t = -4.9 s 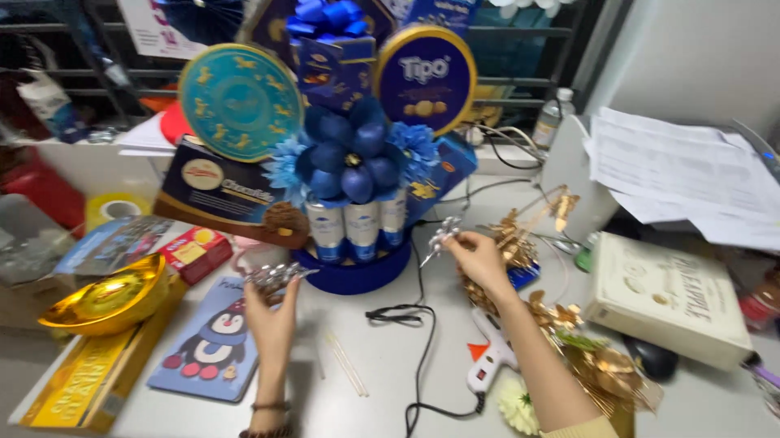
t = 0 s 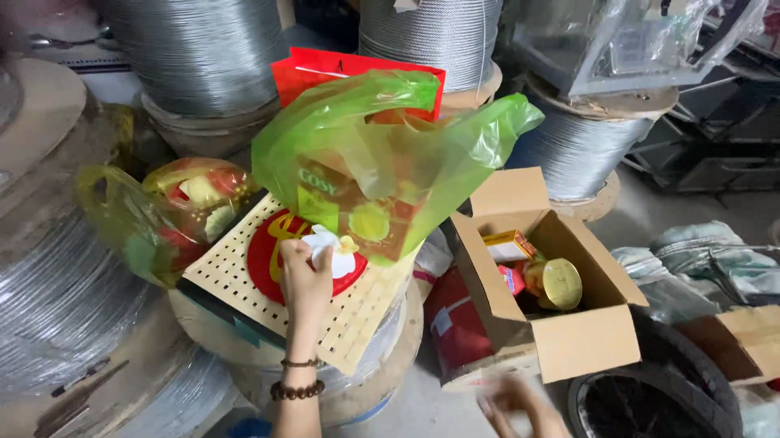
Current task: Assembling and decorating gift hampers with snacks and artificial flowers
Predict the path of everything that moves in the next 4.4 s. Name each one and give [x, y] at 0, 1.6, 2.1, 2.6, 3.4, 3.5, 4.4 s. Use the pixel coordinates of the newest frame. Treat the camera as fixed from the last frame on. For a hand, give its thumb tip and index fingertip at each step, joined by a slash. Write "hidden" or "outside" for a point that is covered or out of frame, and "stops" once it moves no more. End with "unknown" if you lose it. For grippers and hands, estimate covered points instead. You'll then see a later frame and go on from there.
yellow plastic bag of decorations: [180, 213] [178, 188] [374, 318] outside hidden hidden hidden
left hand: [327, 244]/[307, 247] [171, 140]/[172, 150] unknown
right hand: [476, 383]/[487, 343] [456, 380]/[459, 376] unknown

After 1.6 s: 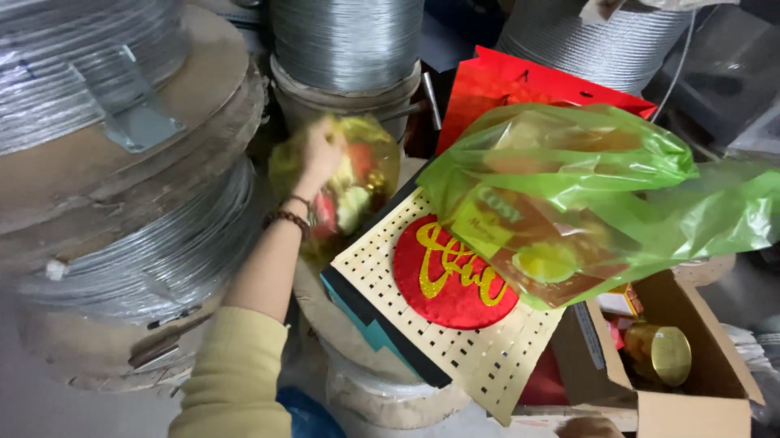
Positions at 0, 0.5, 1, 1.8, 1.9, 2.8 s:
yellow plastic bag of decorations: [341, 183] [610, 411] hidden hidden hidden hidden

